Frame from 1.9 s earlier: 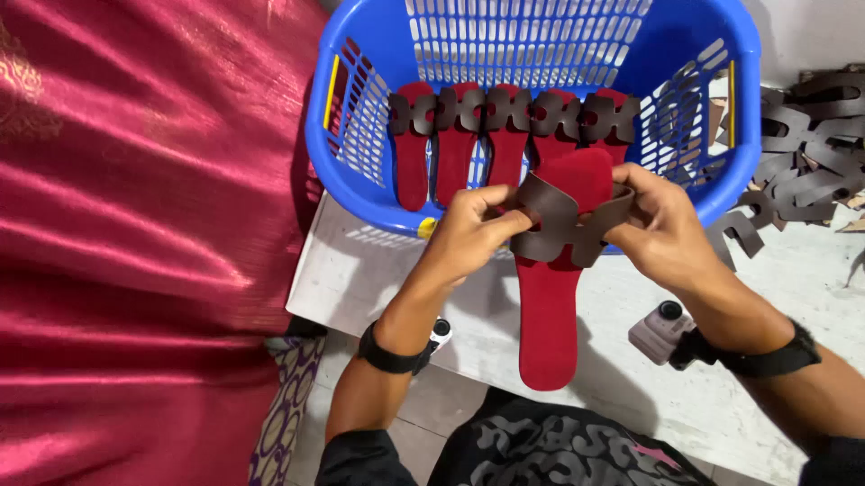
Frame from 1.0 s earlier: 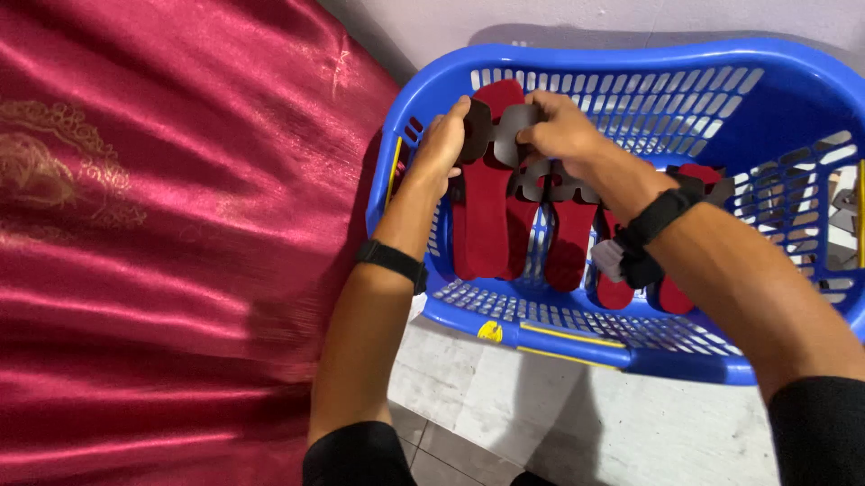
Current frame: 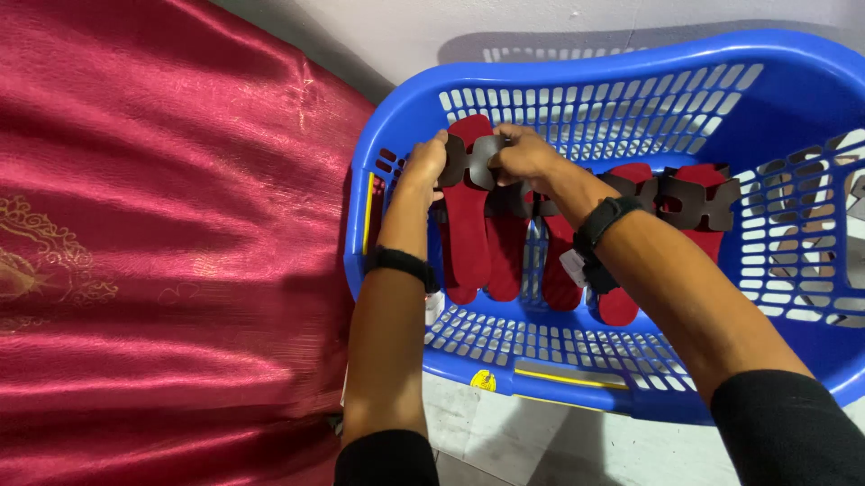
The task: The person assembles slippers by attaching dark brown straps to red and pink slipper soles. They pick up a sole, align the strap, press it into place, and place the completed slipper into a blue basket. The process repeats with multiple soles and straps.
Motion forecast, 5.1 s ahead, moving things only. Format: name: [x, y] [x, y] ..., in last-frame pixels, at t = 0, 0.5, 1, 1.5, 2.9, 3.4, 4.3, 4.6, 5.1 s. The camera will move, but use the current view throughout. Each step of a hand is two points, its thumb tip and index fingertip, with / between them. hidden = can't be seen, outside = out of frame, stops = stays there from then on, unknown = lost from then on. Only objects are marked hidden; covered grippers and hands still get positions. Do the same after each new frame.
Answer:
red slipper with dark brown strap: [466, 203] [465, 229] [455, 233] [458, 237] [458, 240] [456, 240] [439, 236] stops
left hand: [443, 131]/[437, 141] [436, 145]/[433, 168] [434, 156]/[424, 177] [444, 172]/[433, 185] [460, 195]/[447, 193] [449, 192]/[447, 189] [530, 219]/[529, 176] outside/[562, 458] outside/[785, 479]
right hand: [490, 162]/[488, 147] [483, 194]/[478, 174] [473, 204]/[477, 174] [477, 208]/[478, 177] [479, 198]/[481, 188] [494, 195]/[493, 195] outside outside outside

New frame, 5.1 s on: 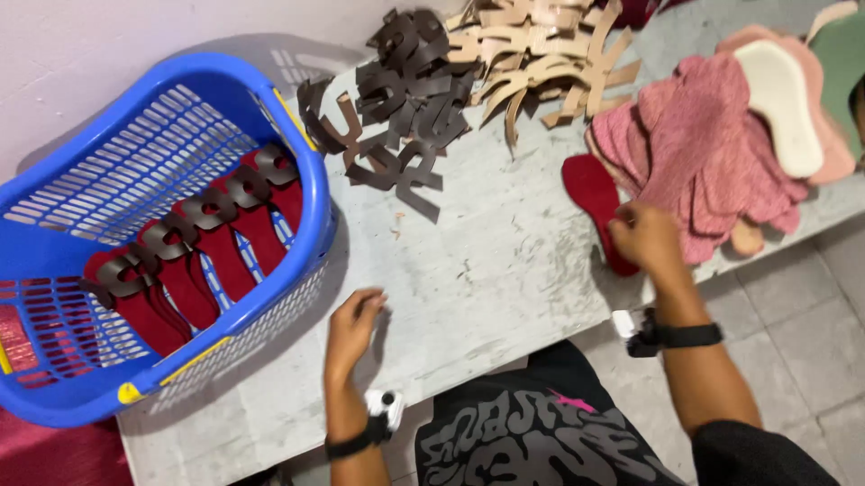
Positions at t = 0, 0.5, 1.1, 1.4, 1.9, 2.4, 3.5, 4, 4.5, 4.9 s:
red slipper sole: [601, 212] [603, 201] [578, 204] [539, 209] [521, 222] [476, 215] [370, 241] [365, 241] [366, 241] [393, 232]
dark brown H-shaped strap: hidden hidden hidden hidden hidden hidden hidden hidden [380, 107] [407, 169]
left hand: [375, 300]/[381, 293] [488, 215]/[489, 210] [485, 227]/[486, 224] [482, 235]/[483, 233] [470, 242]/[472, 241] [451, 229]/[434, 216] [369, 234]/[384, 228] [364, 230]/[376, 226] [354, 227]/[373, 224] [381, 219]/[403, 211]
right hand: [614, 222]/[622, 213] [596, 223]/[612, 193] [583, 204]/[605, 181] [531, 231]/[565, 203] [509, 226]/[550, 195] [475, 213]/[475, 206] [370, 182]/[368, 177] [350, 109]/[347, 94] [367, 94]/[358, 83] [385, 167]/[371, 152]

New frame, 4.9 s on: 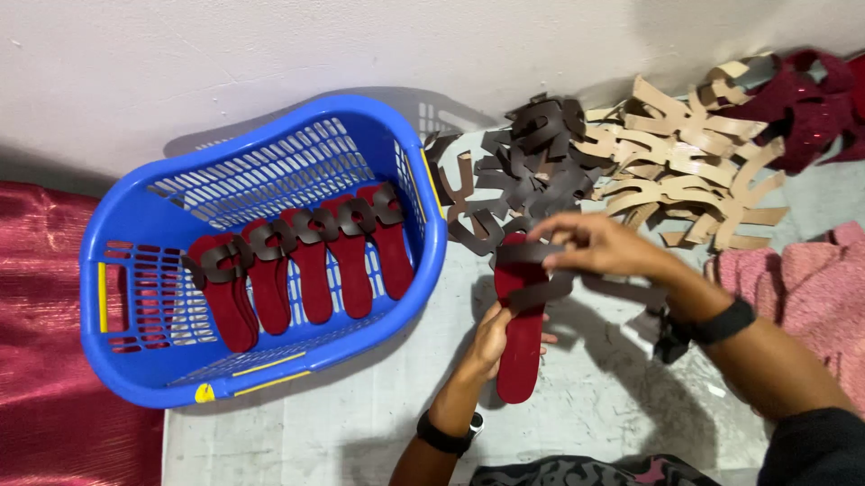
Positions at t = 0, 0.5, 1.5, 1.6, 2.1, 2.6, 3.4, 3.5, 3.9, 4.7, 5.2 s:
red slipper sole: [522, 317] [563, 351] [575, 384] [577, 385] [585, 397] [590, 406] [582, 391] [581, 391] [583, 400] [584, 398] [586, 407]
dark brown H-shaped strap: [568, 270] [590, 317] [606, 347] [608, 350] [607, 356] [605, 362] [597, 352] [596, 350] [590, 358] [585, 360] [584, 364]
left hand: [512, 299]/[531, 294] [548, 330]/[581, 332] [544, 345]/[542, 339] [550, 348]/[544, 338] [573, 363]/[560, 349] [581, 374]/[566, 358] [561, 358]/[553, 352] [560, 357]/[548, 349] [559, 358]/[519, 335] [560, 351]/[547, 328] [561, 357]/[552, 333]
right hand: [547, 262]/[533, 239] [572, 307]/[584, 261] [585, 337]/[593, 324] [585, 339]/[593, 324] [581, 344]/[606, 316] [583, 336]/[601, 329] [594, 339]/[601, 337] [593, 337]/[603, 335] [584, 339]/[596, 338] [580, 348]/[593, 345] [578, 350]/[592, 351]

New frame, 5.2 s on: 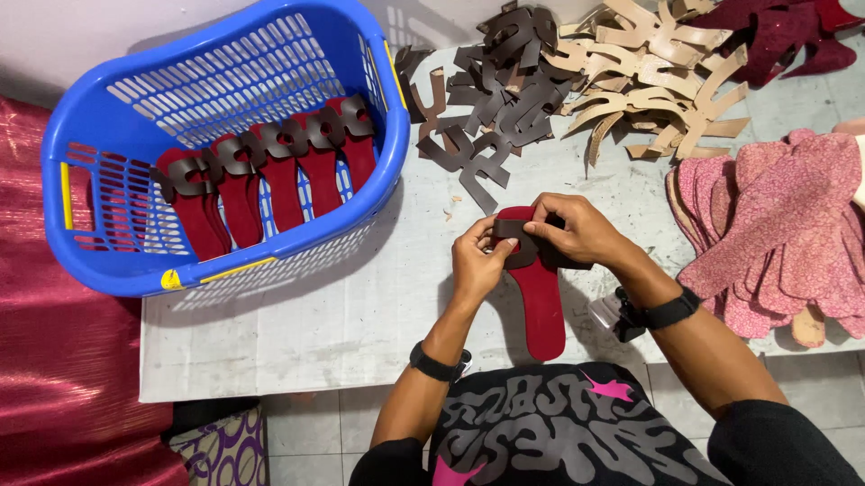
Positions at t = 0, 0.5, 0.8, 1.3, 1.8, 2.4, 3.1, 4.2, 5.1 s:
red slipper sole: [534, 282] [530, 288] [521, 282] [526, 292] [528, 296] [529, 302] [532, 303] [514, 296] [521, 291]
dark brown H-shaped strap: [534, 243] [527, 249] [515, 248] [520, 257] [519, 268] [521, 264] [526, 271] [499, 245] [502, 244]
left hand: [513, 240]/[507, 219] [502, 240]/[503, 229] [489, 239]/[492, 226] [494, 249]/[497, 235] [501, 248]/[500, 239] [507, 243]/[502, 240] [522, 253]/[513, 239] [479, 248]/[492, 226] [489, 236]/[491, 225]
right hand: [528, 226]/[541, 228] [518, 234]/[530, 236] [544, 229]/[545, 207] [550, 236]/[541, 212] [547, 252]/[535, 229] [542, 252]/[531, 227] [543, 254]/[535, 236] [540, 270]/[536, 243] [532, 269]/[524, 246]

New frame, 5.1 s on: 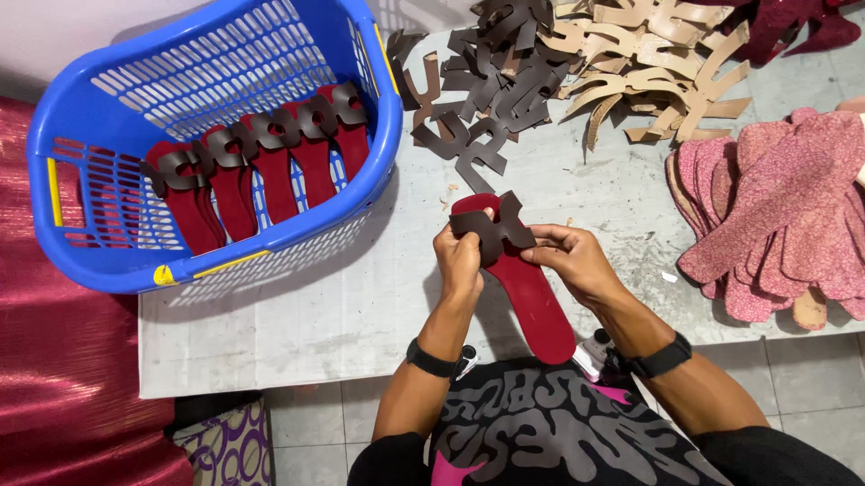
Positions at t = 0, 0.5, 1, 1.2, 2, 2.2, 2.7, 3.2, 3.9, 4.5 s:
red slipper sole: [518, 278] [517, 268] [516, 265] [523, 267] [520, 261] [521, 269] [546, 262] [583, 260] [609, 247] [605, 245]
dark brown H-shaped strap: [497, 231] [502, 229] [500, 235] [506, 236] [510, 225] [511, 226] [537, 220] [576, 216] [603, 200] [599, 198]
left hand: [484, 223]/[487, 211] [488, 218]/[487, 209] [483, 236]/[484, 212] [485, 242]/[490, 215] [487, 221]/[493, 208] [485, 228]/[491, 212] [497, 225]/[509, 201] [536, 223]/[534, 199] [572, 236]/[565, 209] [566, 236]/[557, 207]
right hand: [529, 255]/[520, 232] [523, 242]/[517, 234] [517, 244]/[511, 236] [523, 245]/[523, 245] [520, 238]/[516, 221] [524, 241]/[520, 233] [547, 234]/[539, 221] [579, 230]/[572, 190] [604, 216]/[602, 181] [602, 217]/[598, 179]

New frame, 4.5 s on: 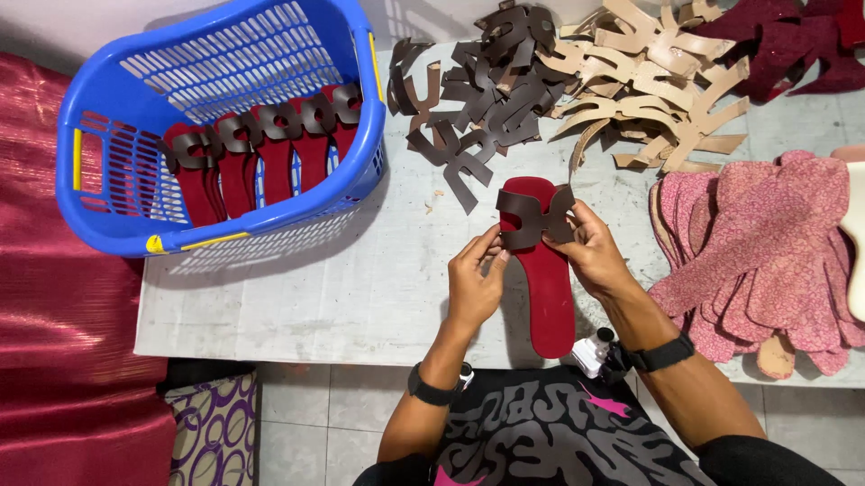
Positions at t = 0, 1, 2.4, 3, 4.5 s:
red slipper sole: [543, 266] [493, 281] [424, 284] [466, 286] [545, 287]
dark brown H-shaped strap: [543, 220] [467, 238] [415, 241] [441, 241] [525, 240]
left hand: [507, 253]/[502, 224] [450, 253]/[459, 243] [395, 246]/[400, 229] [427, 249]/[431, 241] [506, 250]/[509, 231]
right hand: [545, 238]/[547, 201] [479, 246]/[470, 215] [419, 252]/[421, 223] [450, 255]/[443, 230] [542, 252]/[538, 221]

